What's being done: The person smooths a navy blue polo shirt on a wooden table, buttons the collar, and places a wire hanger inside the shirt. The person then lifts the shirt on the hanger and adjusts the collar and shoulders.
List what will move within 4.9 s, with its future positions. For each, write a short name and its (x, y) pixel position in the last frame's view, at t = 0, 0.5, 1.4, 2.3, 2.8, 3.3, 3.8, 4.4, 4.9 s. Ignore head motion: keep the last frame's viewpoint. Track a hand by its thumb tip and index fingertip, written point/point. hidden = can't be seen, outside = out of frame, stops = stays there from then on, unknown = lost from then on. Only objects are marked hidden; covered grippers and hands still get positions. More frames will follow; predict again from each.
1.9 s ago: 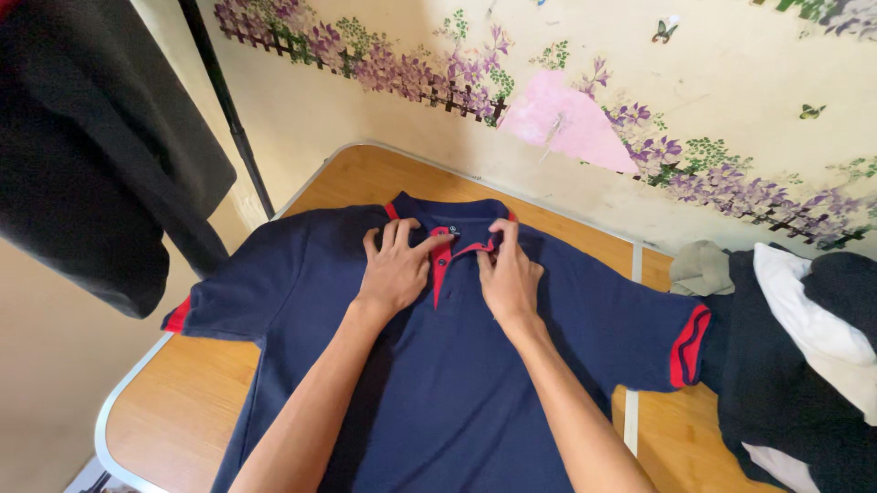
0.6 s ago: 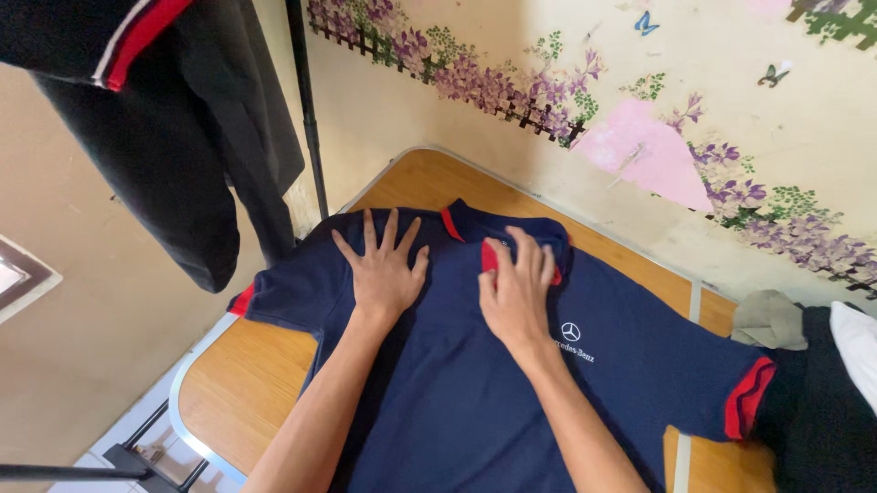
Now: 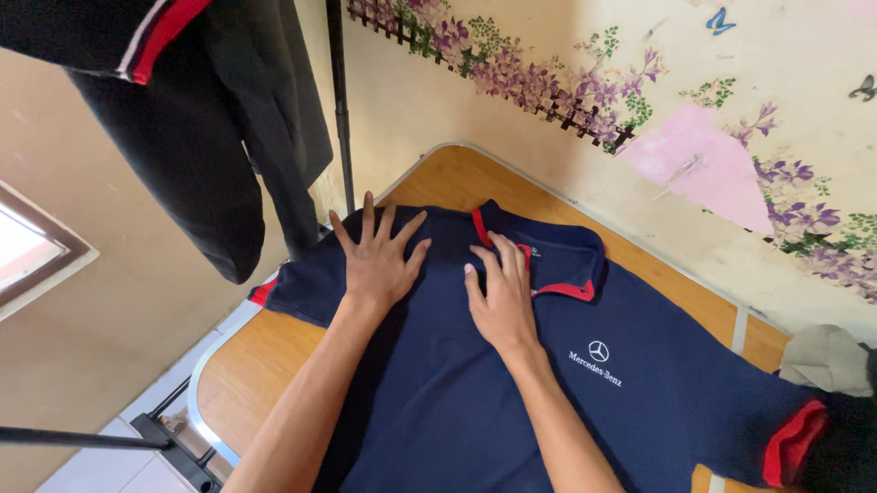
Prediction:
navy polo shirt with red trim: (486, 377) (488, 370) (503, 355) (486, 361) (488, 354) (492, 353) (485, 361) (473, 371) (483, 367)
left hand: (423, 243)/(419, 213) (476, 265)/(471, 234) (540, 259)/(545, 232) (605, 282)/(607, 260) (615, 301)/(625, 288) (615, 303)/(626, 287) (624, 329)/(645, 304) (554, 292)/(563, 262) (549, 291)/(562, 265)
right hand: (469, 267)/(474, 245) (516, 273)/(517, 257) (577, 271)/(596, 242) (636, 323)/(637, 294) (656, 328)/(660, 301) (724, 382)/(773, 374) (709, 353)/(725, 326) (625, 341)/(647, 316) (595, 298)/(611, 270)

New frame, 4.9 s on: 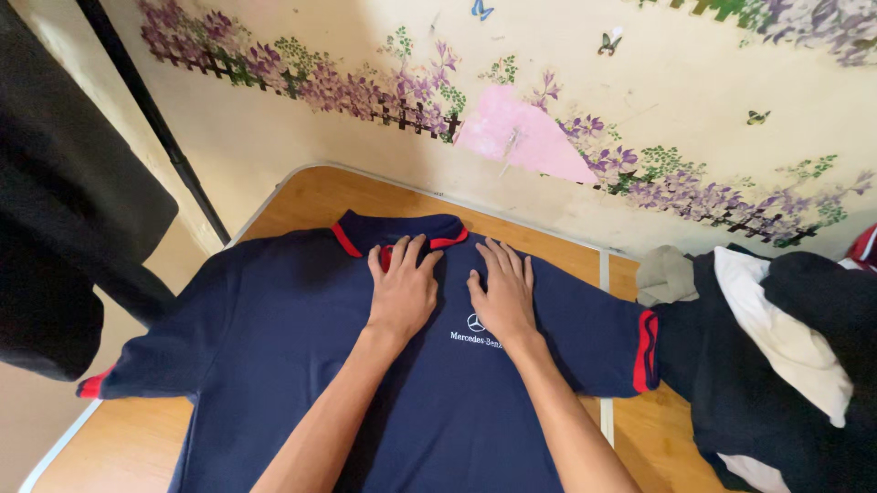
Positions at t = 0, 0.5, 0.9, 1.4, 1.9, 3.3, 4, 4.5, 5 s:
navy polo shirt with red trim: (384, 373) (387, 368) (384, 368) (387, 367) (387, 375) (386, 375) (388, 391) (378, 412) (381, 414)
left hand: (429, 280)/(435, 252) (476, 272)/(484, 246) (474, 270)/(485, 246) (543, 298)/(541, 268) (534, 310)/(540, 279) (278, 257)/(263, 233) (257, 269)/(255, 249) (248, 293)/(250, 269) (306, 321)/(290, 283)
right hand: (473, 275)/(482, 245) (488, 283)/(495, 255) (551, 298)/(561, 265) (565, 309)/(576, 281) (555, 321)/(574, 283) (354, 275)/(345, 243) (391, 268)/(377, 265) (410, 315)/(407, 314) (395, 383)/(416, 329)

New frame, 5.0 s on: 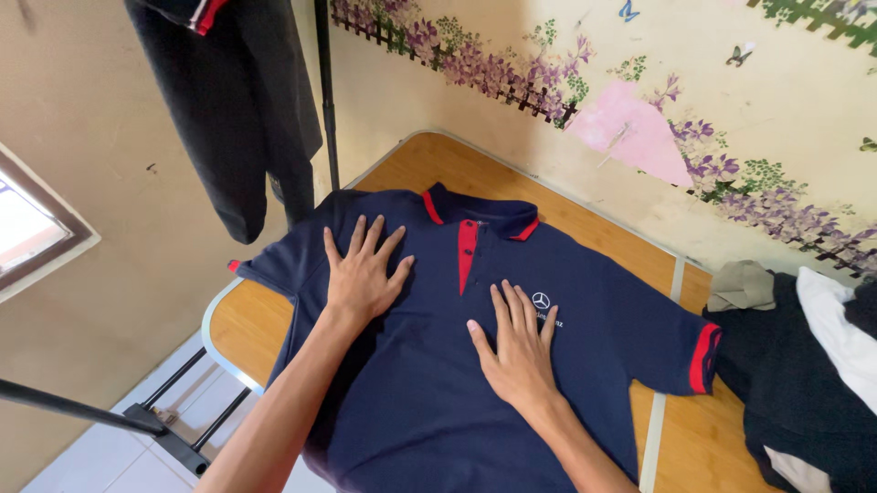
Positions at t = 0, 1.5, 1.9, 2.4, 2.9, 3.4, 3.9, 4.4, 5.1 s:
navy polo shirt with red trim: (455, 349) (443, 346) (443, 341) (447, 334) (446, 334) (455, 334) stops
left hand: (409, 258)/(400, 225) (538, 263)/(549, 240) (544, 261)/(550, 238) (590, 275)/(599, 255) (589, 273)/(597, 255) (643, 295)/(638, 282) (622, 299)/(624, 283) (523, 241)/(534, 228) (449, 221)/(435, 202)
right hand: (474, 324)/(499, 286) (555, 271)/(567, 243) (598, 288)/(605, 260) (617, 297)/(625, 271) (681, 311)/(699, 306) (722, 334)/(731, 313) (643, 308)/(642, 286) (577, 274)/(587, 255) (470, 248)/(488, 222)

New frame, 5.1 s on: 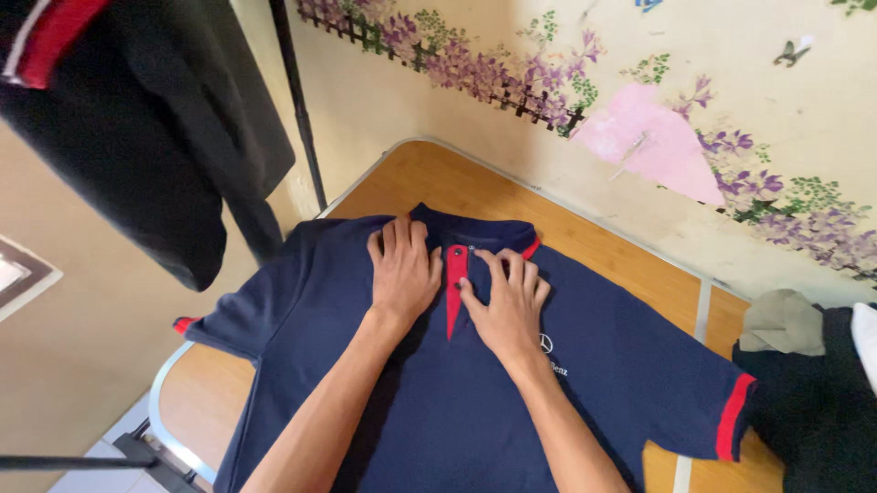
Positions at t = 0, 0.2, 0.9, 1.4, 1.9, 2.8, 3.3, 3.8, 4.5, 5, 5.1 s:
navy polo shirt with red trim: (441, 377) (437, 378) (409, 361) (412, 365) (418, 381) (417, 381) (418, 393) (438, 391) (455, 402) (555, 424) (555, 424)
left hand: (439, 250)/(423, 230) (374, 242)/(367, 224) (299, 212)/(286, 209) (274, 225)/(279, 214) (295, 251)/(282, 240) (351, 254)/(339, 224) (385, 261)/(372, 231) (534, 282)/(536, 254) (552, 299)/(562, 270) (865, 421)/outside outside
right hand: (462, 284)/(483, 254) (461, 286)/(477, 253) (434, 198)/(433, 190) (398, 230)/(402, 197) (405, 272)/(408, 236) (385, 283)/(395, 247) (503, 279)/(498, 255) (551, 303)/(555, 270) (660, 354)/(691, 328) outside outside

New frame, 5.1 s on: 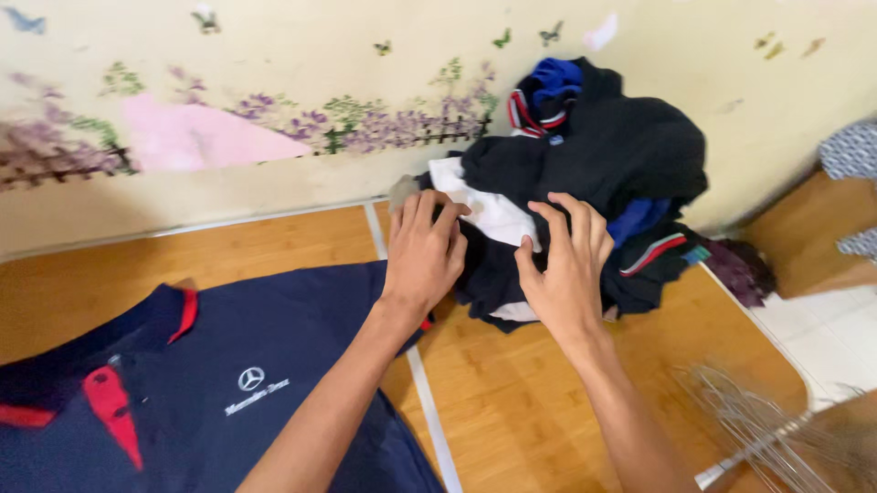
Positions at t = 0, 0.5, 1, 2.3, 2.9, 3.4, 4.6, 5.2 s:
wire hanger: hidden hidden hidden (743, 294) (453, 216) (200, 257) (124, 256) (132, 224)
left hand: (455, 233)/(464, 210) (715, 313)/(735, 303) (808, 437)/(813, 420) (669, 241)/(674, 239) (387, 198)/(385, 194) (114, 262)/(104, 263) (139, 240)/(63, 207) (145, 253)/(157, 233)
right hand: (524, 242)/(533, 204) (770, 375)/(800, 340) outside (808, 324)/(808, 323) (515, 213)/(512, 207) (272, 227)/(269, 225) (216, 258)/(197, 254) (228, 256)/(224, 240)

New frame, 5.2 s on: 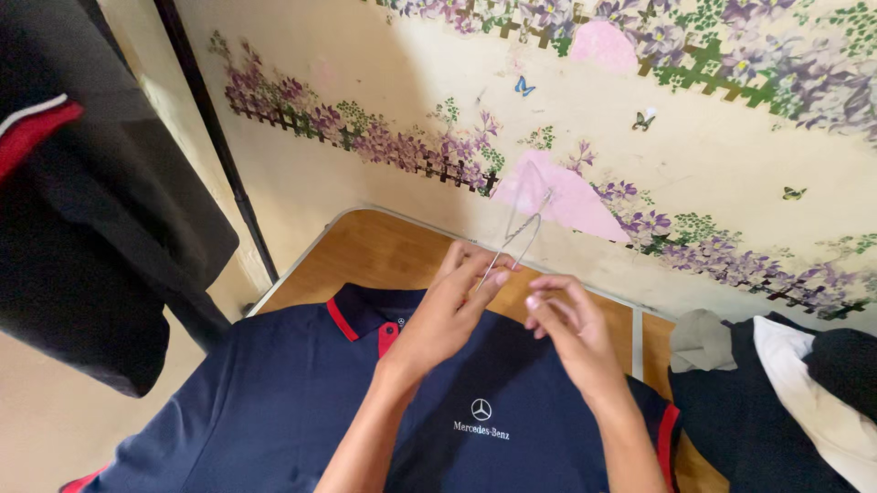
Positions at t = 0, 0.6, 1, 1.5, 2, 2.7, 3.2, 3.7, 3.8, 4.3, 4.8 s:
navy polo shirt with red trim: (384, 427) (384, 427) (384, 427) (384, 427) (378, 428) (387, 423) (387, 427) (381, 442) stops
wire hanger: (504, 253) (459, 292) (405, 274) (314, 272) (290, 283) (401, 293) (447, 307) stops
left hand: (502, 279)/(512, 266) (462, 275)/(465, 256) (420, 241)/(410, 241) (335, 226)/(331, 234) (306, 228)/(304, 239) (416, 259)/(413, 253) (443, 286)/(450, 263) (349, 295)/(361, 294) (331, 299)/(345, 297) (292, 326)/(310, 315) (289, 327)/(303, 321)
right hand: (530, 302)/(530, 286) (534, 299)/(526, 291) (474, 295)/(473, 284) (452, 326)/(429, 290) (448, 313)/(433, 279) (466, 294)/(464, 292) (449, 293)/(467, 270) (453, 284)/(458, 266) stops

